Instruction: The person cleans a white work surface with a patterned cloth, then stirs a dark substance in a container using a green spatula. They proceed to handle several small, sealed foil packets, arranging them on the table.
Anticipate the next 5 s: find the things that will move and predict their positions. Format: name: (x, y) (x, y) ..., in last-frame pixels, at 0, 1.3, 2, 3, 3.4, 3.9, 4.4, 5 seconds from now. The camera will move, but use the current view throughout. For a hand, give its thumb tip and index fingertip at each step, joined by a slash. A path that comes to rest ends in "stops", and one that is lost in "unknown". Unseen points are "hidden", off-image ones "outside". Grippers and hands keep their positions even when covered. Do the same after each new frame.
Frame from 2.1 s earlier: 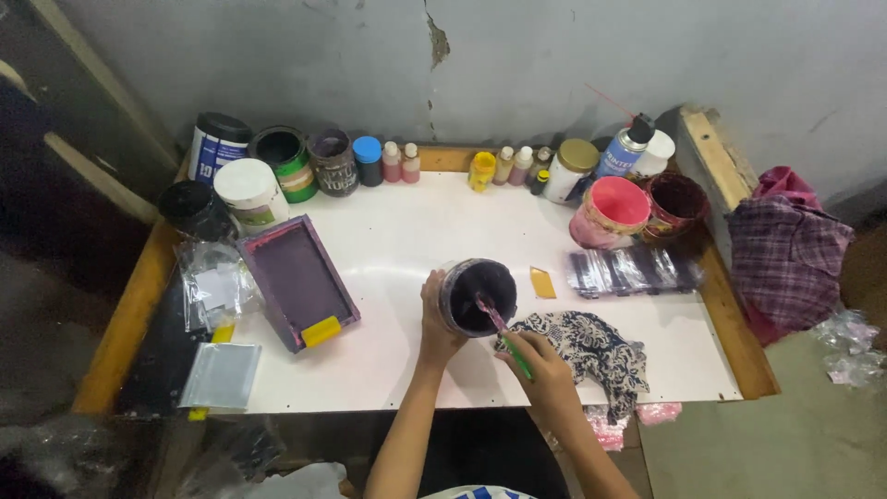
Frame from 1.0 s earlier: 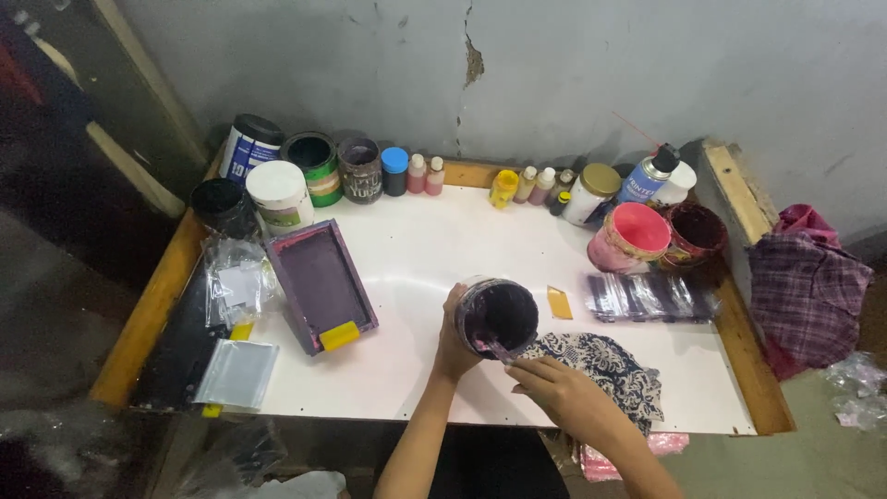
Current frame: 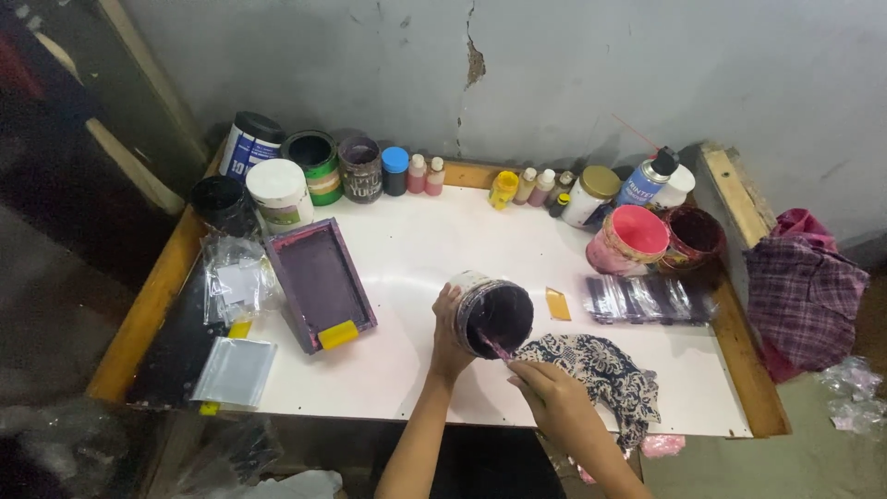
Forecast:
green-handled spatula: (509, 360) (523, 337) (529, 348) (523, 359) (521, 364) (521, 360) stops
left hand: (499, 336)/(459, 297) (495, 331)/(458, 289) (493, 330)/(442, 285) (487, 326)/(448, 289) (486, 326)/(448, 296) (489, 327)/(444, 295) stops
right hand: (513, 381)/(509, 363) (555, 362)/(546, 351) (558, 378)/(551, 360) (544, 383)/(537, 368) stops

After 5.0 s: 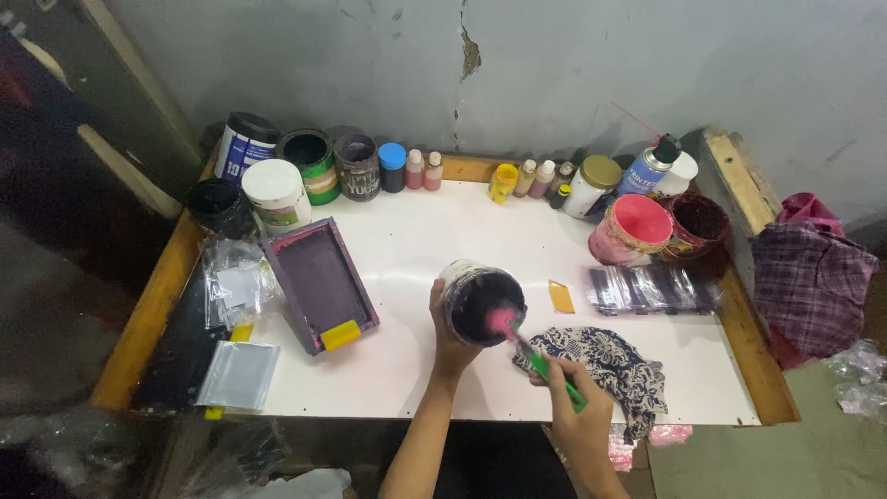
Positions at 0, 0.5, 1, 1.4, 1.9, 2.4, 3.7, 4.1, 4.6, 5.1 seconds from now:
white jar of dark ink: (482, 304) (489, 308) (488, 305) (491, 308) (501, 312) (491, 308) (493, 311) (495, 313) (493, 306) (499, 317)
green-handled spatula: (527, 349) (518, 361) (517, 358) (539, 332) (548, 330) (517, 350) (512, 338) (528, 331) (539, 345) (537, 314)
left hand: (503, 330)/(441, 289) (499, 328)/(453, 285) (498, 330)/(448, 290) (495, 331)/(457, 292) (504, 332)/(475, 300) (496, 331)/(461, 296) (499, 332)/(454, 290) (502, 333)/(456, 288) (507, 334)/(456, 286) (518, 344)/(470, 292)
right hand: (545, 375)/(536, 367) (546, 377)/(536, 370) (543, 375)/(534, 370) (560, 362)/(553, 341) (565, 359)/(550, 333) (537, 372)/(528, 349) (537, 354)/(528, 342) (557, 355)/(550, 342) (557, 362)/(553, 347) (544, 319)/(538, 310)

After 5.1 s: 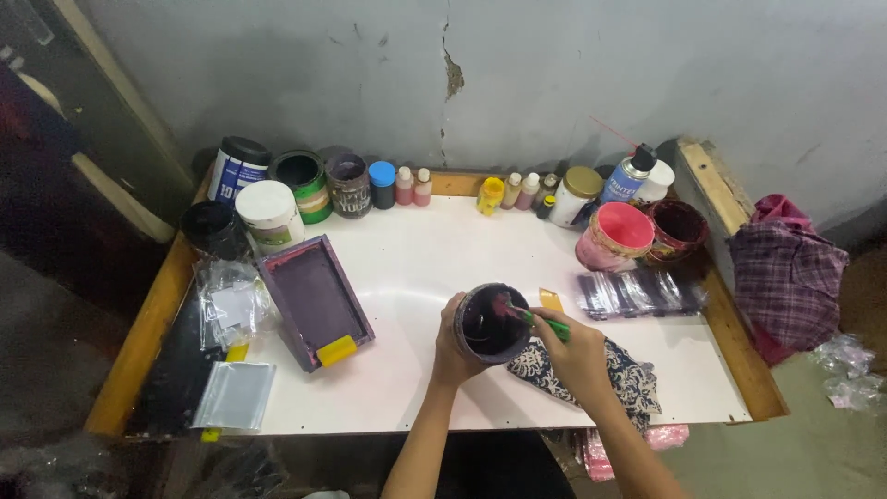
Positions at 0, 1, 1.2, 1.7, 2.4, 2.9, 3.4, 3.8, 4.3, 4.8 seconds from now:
white jar of dark ink: (492, 323) (503, 334) (505, 336) (504, 331) (502, 325) stops
green-handled spatula: (528, 317) (517, 338) (509, 362) (520, 354) (522, 353) (529, 357) (525, 357) (555, 335) (541, 360) (541, 364)
left hand: (512, 349)/(462, 300) (513, 363)/(472, 307) (512, 361)/(475, 313) (506, 353)/(471, 309) (503, 349)/(470, 302) (503, 344)/(481, 307) stops
right hand: (536, 322)/(529, 314) (543, 370)/(512, 349) (547, 390)/(508, 376) (561, 382)/(516, 368) (540, 382)/(526, 362) (534, 375)/(529, 354) (534, 379)/(527, 355) (574, 363)/(564, 339) (557, 369)/(552, 357) (556, 382)/(552, 361)

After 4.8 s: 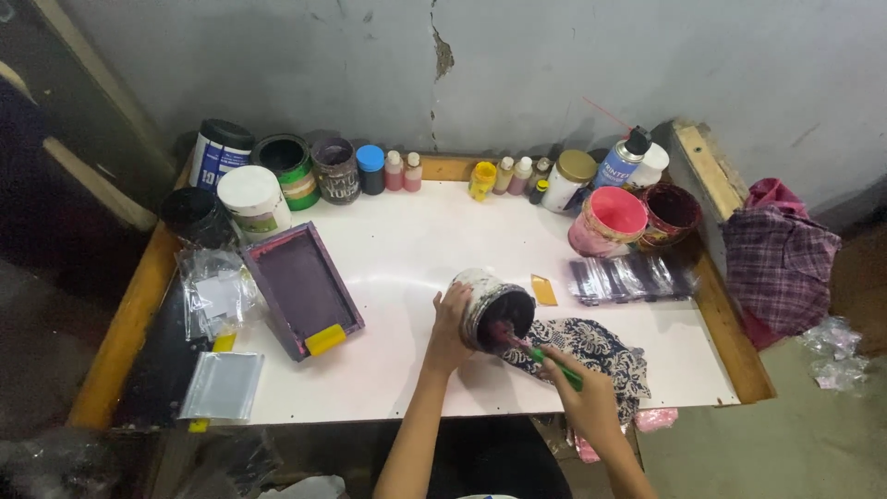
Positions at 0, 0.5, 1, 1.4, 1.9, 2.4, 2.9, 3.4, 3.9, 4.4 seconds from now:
green-handled spatula: (531, 352) (533, 351) (536, 337) (535, 332) (516, 356) (519, 326) (501, 337) (495, 344) (508, 324) (512, 319)
right hand: (546, 370)/(542, 349) (546, 375)/(541, 355) (547, 365)/(541, 340) (546, 359)/(537, 335) (528, 376)/(524, 353) (524, 352)/(519, 328) (512, 362)/(496, 342) (515, 367)/(489, 351) (538, 356)/(507, 333) (525, 350)/(509, 325)

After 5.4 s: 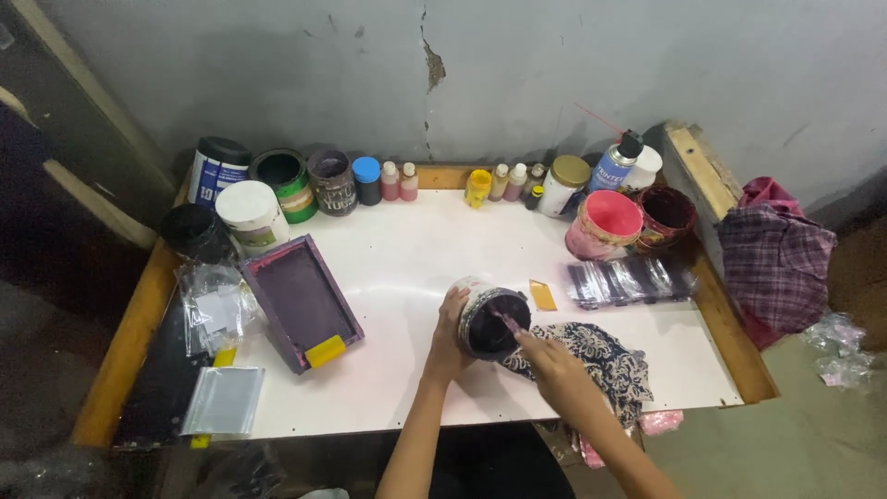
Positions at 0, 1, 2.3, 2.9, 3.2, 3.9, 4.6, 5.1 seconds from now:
white jar of dark ink: (492, 320) (489, 316) (478, 307) (471, 302) (463, 299) (465, 298) (465, 299) (476, 308)
green-handled spatula: (516, 328) (518, 352) (496, 331) (505, 324) (515, 326) (515, 320) (513, 324) (511, 354)
left hand: (493, 340)/(464, 297) (489, 332)/(462, 297) (488, 319)/(446, 291) (488, 325)/(436, 289) (485, 325)/(430, 287) (485, 327)/(431, 289) (480, 322)/(429, 286) (483, 325)/(441, 288)
right hand: (535, 361)/(517, 336) (519, 364)/(516, 341) (521, 347)/(511, 340) (542, 355)/(532, 343) (553, 357)/(545, 341) (546, 360)/(543, 338) (542, 367)/(540, 344) (530, 378)/(526, 360)

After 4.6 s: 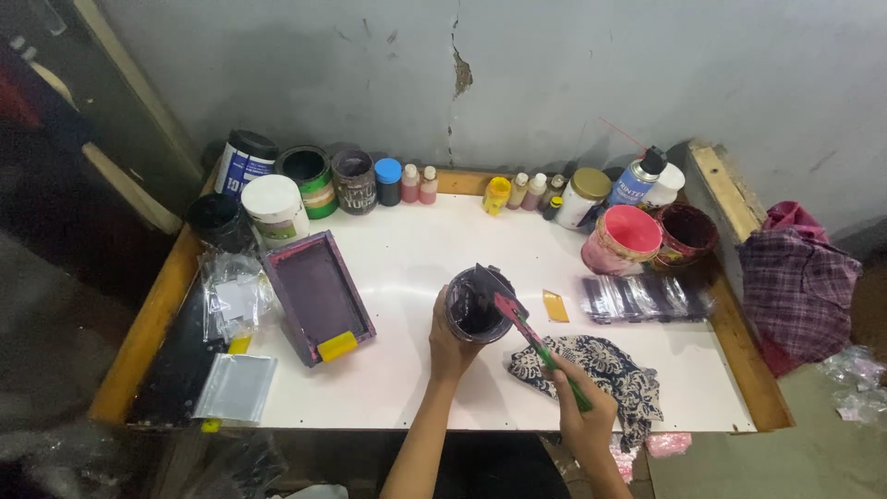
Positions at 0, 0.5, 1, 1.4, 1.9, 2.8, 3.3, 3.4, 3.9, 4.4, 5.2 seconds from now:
white jar of dark ink: (480, 305) (491, 314) (494, 317) stops
green-handled spatula: (528, 333) (523, 363) (524, 365) (526, 365) (531, 363) (532, 357) (542, 346) (541, 344) (515, 338) (507, 335) (522, 340)
left hand: (493, 330)/(444, 290) (497, 332)/(457, 292) (500, 335)/(464, 294) (499, 335)/(464, 296) (501, 334)/(469, 296) (499, 339)/(473, 298) (499, 337)/(474, 299) (498, 336)/(472, 298) stops
right hand: (555, 378)/(554, 354) (541, 389)/(538, 370) (544, 387)/(540, 368) (549, 385)/(546, 365) (544, 384)/(540, 367) (542, 387)/(535, 362) (549, 377)/(546, 351) (549, 372)/(546, 348) (518, 366)/(510, 345) (516, 357)/(501, 346) (552, 372)/(519, 352)

